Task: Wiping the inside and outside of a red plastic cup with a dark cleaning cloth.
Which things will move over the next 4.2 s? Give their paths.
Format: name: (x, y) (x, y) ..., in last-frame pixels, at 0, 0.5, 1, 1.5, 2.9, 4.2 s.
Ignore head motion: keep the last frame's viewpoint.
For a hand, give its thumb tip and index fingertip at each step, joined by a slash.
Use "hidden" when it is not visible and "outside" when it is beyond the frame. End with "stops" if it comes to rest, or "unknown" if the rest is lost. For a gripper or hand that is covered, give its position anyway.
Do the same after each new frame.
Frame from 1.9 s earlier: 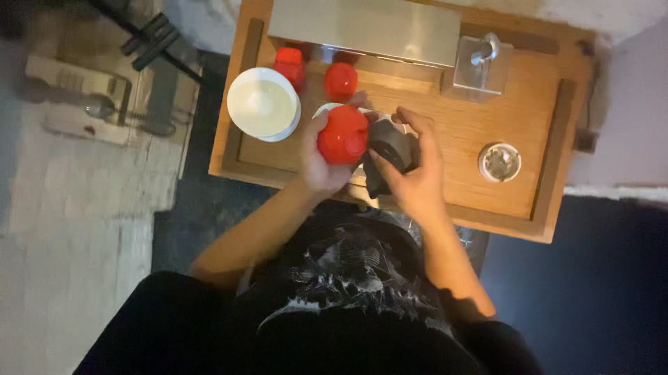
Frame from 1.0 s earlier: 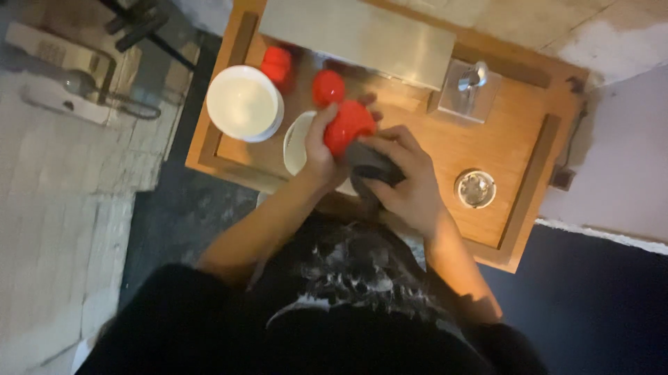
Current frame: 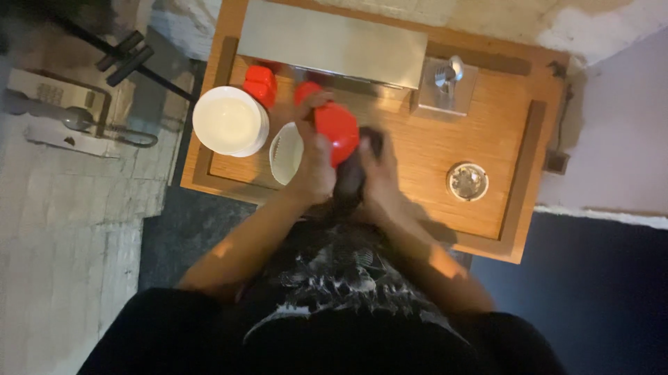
dark cleaning cloth: (355, 169) (373, 159) (328, 167) (353, 168) (365, 164) (292, 174)
red plastic cup: (335, 132) (349, 146) (342, 150) (335, 153) (333, 166) (267, 165)
left hand: (326, 135)/(325, 101) (366, 162)/(339, 124) (323, 132)/(361, 135) (323, 132)/(360, 138) (327, 181)/(332, 140) (285, 192)/(264, 145)
right hand: (365, 140)/(362, 131) (382, 134)/(382, 126) (324, 187)/(316, 153) (348, 168)/(359, 132) (359, 148)/(366, 133) (282, 170)/(292, 154)

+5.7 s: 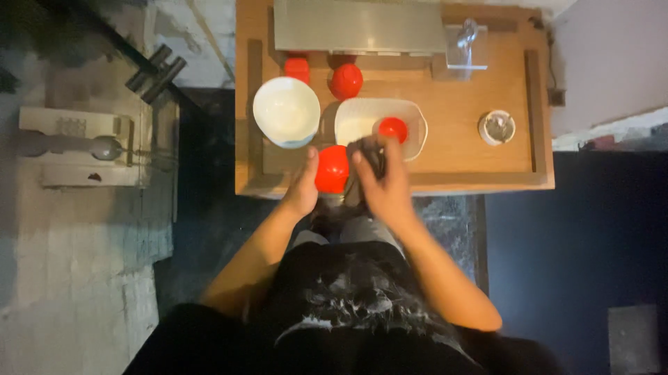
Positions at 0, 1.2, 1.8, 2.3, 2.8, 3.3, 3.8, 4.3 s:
dark cleaning cloth: (363, 165) (357, 154) (389, 185) (463, 143) (443, 119) (386, 113) (397, 98) (413, 96)
red plastic cup: (332, 169) (339, 171) (364, 169) (405, 138) (407, 148) (394, 141) stops
red plastic cup: (345, 80) (345, 80) (345, 80) (345, 80) (345, 80) (355, 96) (368, 79) (377, 90)
left hand: (307, 149)/(340, 149) (318, 163)/(345, 134) (344, 150)/(365, 142) (422, 150)/(405, 117) (420, 159)/(402, 124) (372, 107)/(344, 77) (378, 89)/(364, 56) (367, 76)/(387, 68)
right hand: (356, 158)/(368, 145) (337, 152)/(342, 136) (383, 172)/(395, 164) (483, 119)/(479, 116) (446, 92)/(442, 92) (375, 85)/(371, 91) (391, 66)/(385, 72) (406, 84)/(413, 62)

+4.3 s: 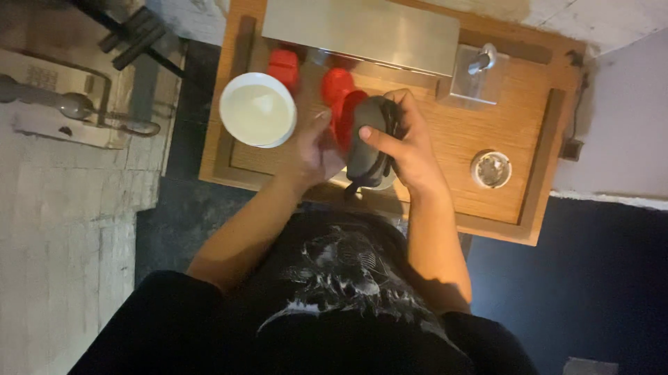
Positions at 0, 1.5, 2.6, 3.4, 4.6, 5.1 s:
dark cleaning cloth: (369, 144) (249, 206) (230, 218) (275, 199) (412, 141) (385, 151)
red plastic cup: (350, 118) (277, 165) (243, 215) (260, 177) (373, 152) (357, 143)
left hand: (327, 109)/(359, 100) (224, 143)/(265, 145) (195, 222)/(254, 186) (202, 180)/(240, 143) (362, 131)/(397, 127) (349, 114)/(376, 107)
right hand: (363, 131)/(379, 106) (247, 208)/(255, 186) (233, 216)/(232, 187) (277, 194)/(297, 171) (400, 133)/(415, 111) (380, 158)/(392, 124)

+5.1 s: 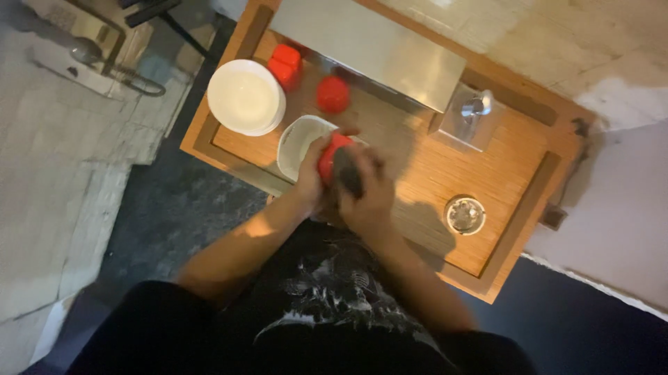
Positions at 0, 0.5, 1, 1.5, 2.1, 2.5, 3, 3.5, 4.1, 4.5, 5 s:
dark cleaning cloth: (348, 173) (298, 167) (189, 167) (154, 151) (175, 103) (227, 124) (249, 135) (195, 166) (336, 167) (327, 174) (311, 155)
red plastic cup: (335, 158) (280, 136) (171, 125) (122, 121) (140, 113) (185, 112) (216, 122) (204, 122) (316, 142) (316, 133) (265, 145)
left hand: (324, 129)/(355, 128) (262, 110)/(299, 112) (139, 107)/(190, 78) (84, 112)/(137, 59) (128, 124)/(138, 52) (200, 140)/(182, 79) (202, 122)/(205, 100) (190, 123)/(216, 95) (285, 119)/(326, 117) (308, 136)/(322, 116) (231, 120)/(272, 109)
right hand: (342, 179)/(357, 148) (293, 173)/(291, 136) (188, 162)/(167, 125) (147, 141)/(141, 112) (160, 74)/(178, 55) (225, 104)/(246, 80) (244, 120)/(259, 115) (186, 156)/(205, 135) (327, 162)/(350, 142) (321, 175)/(322, 154) (316, 151)/(331, 127)

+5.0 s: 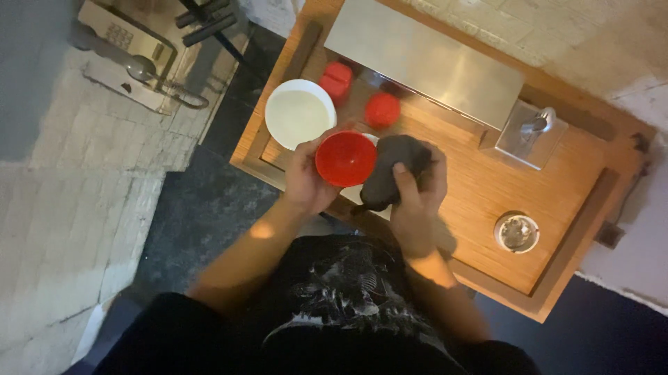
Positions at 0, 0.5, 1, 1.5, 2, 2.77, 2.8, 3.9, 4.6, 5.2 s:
dark cleaning cloth: (392, 170) (267, 183) (274, 167) (283, 174) (254, 154) (288, 164) (282, 168) (289, 173) (345, 178) (476, 155)
red plastic cup: (345, 159) (304, 138) (271, 128) (291, 120) (292, 113) (289, 129) (292, 129) (299, 112) (354, 119) (415, 170)
left hand: (316, 135)/(351, 123) (254, 128)/(284, 108) (203, 116)/(238, 93) (240, 114)/(265, 89) (223, 102)/(284, 85) (223, 103)/(280, 80) (224, 102)/(279, 77) (233, 102)/(276, 83) (313, 88)/(361, 114) (422, 155)/(447, 138)
right hand: (399, 167)/(415, 142) (265, 182)/(269, 161) (273, 156)/(284, 136) (276, 168)/(293, 150) (261, 170)/(240, 141) (285, 165)/(294, 140) (278, 175)/(286, 151) (284, 167)/(295, 152) (342, 190)/(333, 171) (471, 143)/(478, 122)

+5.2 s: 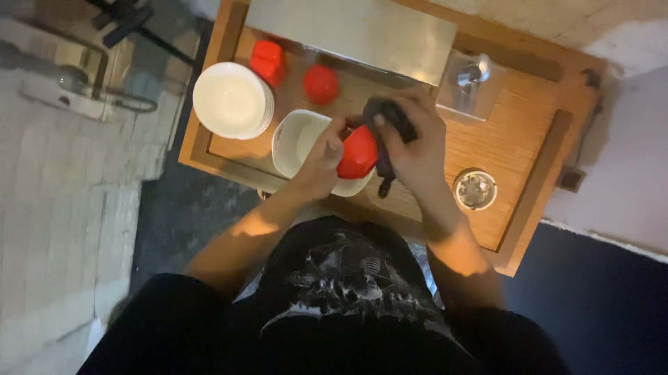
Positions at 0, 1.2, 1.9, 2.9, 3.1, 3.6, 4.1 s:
dark cleaning cloth: (387, 133) (401, 143) (346, 113) (323, 144) (257, 140) (213, 138) (231, 135)
red plastic cup: (357, 152) (357, 159) (336, 163) stops
red plastic cup: (320, 83) (320, 83) (321, 92) (316, 129) (291, 139) (259, 91) (283, 98)
left hand: (329, 145)/(366, 119) (367, 167)/(351, 137) (323, 106)/(309, 71) (269, 105)/(308, 105) (248, 114)/(282, 106) (185, 101)/(216, 76) (211, 104)/(240, 81)
right hand: (381, 122)/(381, 100) (400, 122)/(405, 121) (343, 89)/(336, 99) (308, 146)/(328, 115) (260, 156)/(254, 119) (222, 154)/(201, 127) (241, 148)/(220, 121)

